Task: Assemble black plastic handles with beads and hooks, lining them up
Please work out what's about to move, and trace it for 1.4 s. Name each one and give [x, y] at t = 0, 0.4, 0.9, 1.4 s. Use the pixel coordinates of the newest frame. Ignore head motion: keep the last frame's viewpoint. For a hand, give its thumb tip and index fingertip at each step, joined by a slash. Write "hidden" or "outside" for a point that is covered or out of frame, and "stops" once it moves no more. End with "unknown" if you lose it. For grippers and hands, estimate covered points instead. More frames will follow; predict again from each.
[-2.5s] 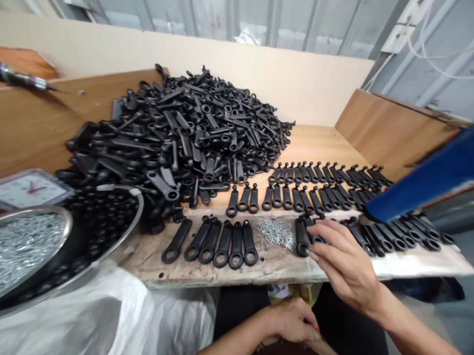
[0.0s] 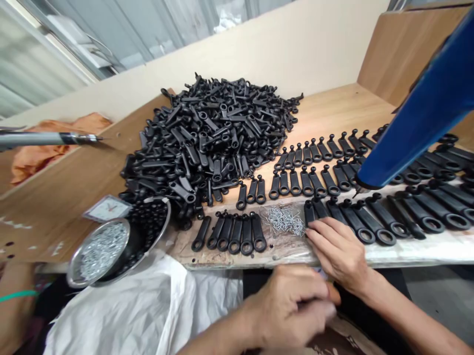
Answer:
small bunch of silver metal hooks: hidden hidden [272, 221] [261, 272]
left hand: [324, 294]/[335, 293] [275, 273]/[290, 285] [255, 242]/[270, 243] [257, 241]/[268, 237]
right hand: [315, 240]/[306, 235] [286, 226]/[277, 226] [278, 223]/[273, 232] [266, 268]/[259, 278]

